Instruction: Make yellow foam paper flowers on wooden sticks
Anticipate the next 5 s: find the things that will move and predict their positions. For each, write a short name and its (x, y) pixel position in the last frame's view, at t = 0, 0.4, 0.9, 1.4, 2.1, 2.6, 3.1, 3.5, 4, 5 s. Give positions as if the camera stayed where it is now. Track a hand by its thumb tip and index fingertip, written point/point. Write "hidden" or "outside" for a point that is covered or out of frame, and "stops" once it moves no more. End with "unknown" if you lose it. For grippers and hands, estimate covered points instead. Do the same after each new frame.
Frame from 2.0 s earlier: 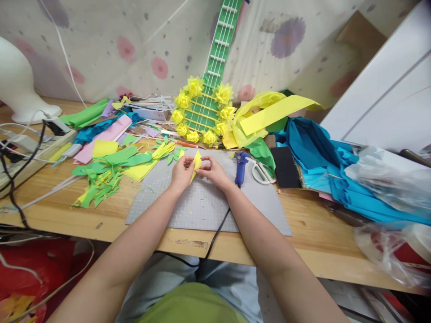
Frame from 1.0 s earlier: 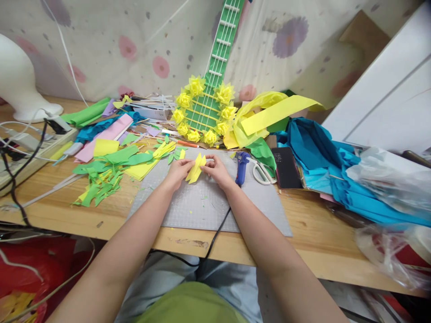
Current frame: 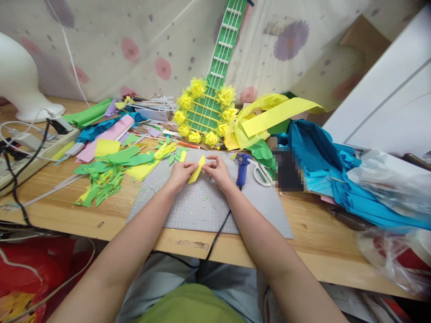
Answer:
stack of yellow foam strips: (197, 170) (197, 170) (197, 170) (201, 169) (203, 164) (205, 163) (205, 165) (206, 164) (206, 165) (212, 162)
left hand: (202, 164)/(201, 166) (203, 165)/(201, 166) (202, 166)/(201, 167) (206, 166)/(206, 170) (207, 169)/(204, 174) (207, 169)/(204, 176) (204, 171)/(205, 176) (200, 169)/(200, 177) (202, 169)/(198, 166) (202, 162)/(198, 158)
right hand: (202, 167)/(208, 159) (202, 166)/(208, 159) (205, 160)/(210, 157) (205, 162)/(211, 156) (206, 161)/(212, 156) (202, 164)/(203, 167) (208, 158)/(210, 164) (212, 155)/(217, 163) (212, 155)/(216, 163) (217, 154)/(220, 156)

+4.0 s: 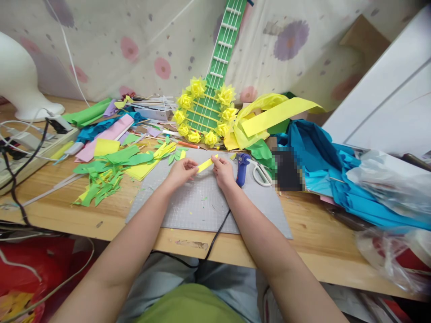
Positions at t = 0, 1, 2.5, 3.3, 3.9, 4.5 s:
stack of yellow foam strips: (205, 165) (212, 162) (214, 157) stops
yellow foam strip: (182, 155) (182, 155) (205, 162) (205, 163) (204, 165) (199, 166)
yellow foam strip: hidden hidden (157, 158) (158, 145) (192, 164) (196, 167)
left hand: (201, 169)/(197, 166) (201, 162)/(198, 158) (162, 153)/(159, 150) (154, 145)/(154, 145) (196, 163)/(188, 159) (198, 163)/(194, 162)
right hand: (211, 155)/(216, 163) (216, 154)/(220, 155) (206, 159)/(209, 162) (206, 159)/(209, 163) (203, 162)/(206, 167) (200, 167)/(202, 168)

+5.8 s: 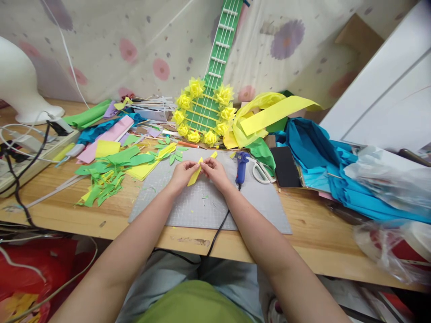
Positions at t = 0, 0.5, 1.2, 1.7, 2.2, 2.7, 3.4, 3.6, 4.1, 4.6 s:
yellow foam strip: (195, 173) (202, 163) (205, 162) (204, 164) (205, 164) (205, 156) (211, 156) stops
yellow foam strip: (195, 174) (202, 163) (206, 162) (203, 165) (205, 164) (204, 156) (208, 158) (208, 158) (208, 158) hidden
bunch of yellow foam strips: (166, 151) (166, 151) (166, 151) (166, 151) (166, 151) (166, 151) (166, 151) (166, 151) (171, 134) (201, 161)
left hand: (202, 164)/(199, 166) (203, 167)/(200, 175) (205, 170)/(204, 178) (204, 172)/(203, 178) (197, 163)/(193, 165) (199, 160)/(196, 160) (199, 156)/(196, 155) (176, 148)/(172, 143) (166, 137)/(165, 134) (202, 161)/(201, 160)
right hand: (200, 162)/(203, 165) (205, 158)/(206, 161) (199, 165)/(202, 167) (207, 157)/(205, 162) (214, 154)/(211, 159) (221, 150)/(220, 156) (218, 151)/(219, 157) (218, 151)/(218, 156) (215, 152)/(217, 157) (203, 159)/(204, 159)

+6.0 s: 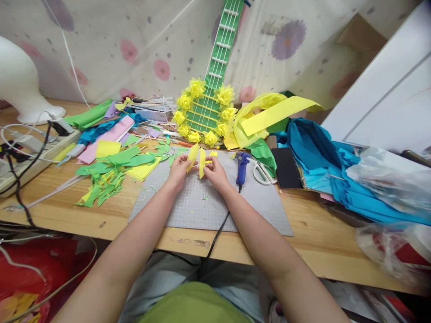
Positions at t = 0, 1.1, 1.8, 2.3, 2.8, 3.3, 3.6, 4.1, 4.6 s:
bunch of yellow foam strips: (197, 161) (199, 162) (200, 166) (196, 170) (196, 171) (196, 171) (201, 165) (202, 164) (203, 162)
left hand: (193, 160)/(189, 158) (195, 159)/(196, 160) (202, 165)/(201, 166) (200, 161)/(201, 165) (201, 163)/(201, 165) (200, 161)/(200, 164) (201, 161)/(204, 169) (204, 165)/(204, 175) (205, 168)/(200, 176)
right hand: (203, 169)/(205, 161) (202, 165)/(205, 168) (201, 166)/(204, 168) (199, 169)/(201, 171) (199, 170)/(200, 173) (195, 167)/(200, 171) (202, 162)/(205, 167) stops

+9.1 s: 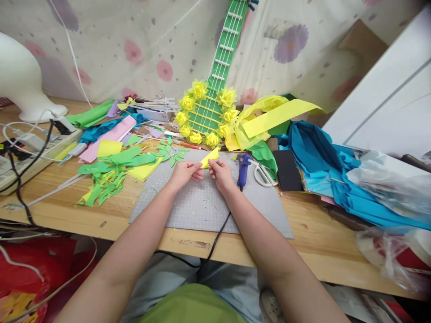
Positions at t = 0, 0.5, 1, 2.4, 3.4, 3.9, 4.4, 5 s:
stack of yellow foam strips: (216, 156) (216, 156) (216, 156) (216, 156) (216, 156) (216, 156) (216, 157) (197, 159)
yellow foam strip: (213, 153) (211, 156) (202, 150) (202, 161) (201, 160) (219, 157) (223, 155) (202, 165)
bunch of yellow foam strips: (208, 160) (218, 156) (215, 156) (203, 161) (202, 161) (219, 157) (222, 155) (202, 166)
left hand: (202, 162)/(201, 169) (212, 161)/(207, 161) (204, 154)/(204, 154) (205, 167)/(208, 168) (203, 165)/(205, 171) (206, 157)/(204, 159) (220, 161)/(212, 158) (200, 166)/(204, 165)
right hand: (209, 159)/(211, 163) (220, 154)/(223, 160) (215, 156)/(218, 162) (202, 165)/(204, 169) (202, 162)/(205, 165) (220, 153)/(225, 160) (224, 152)/(228, 159) (204, 163)/(208, 167)

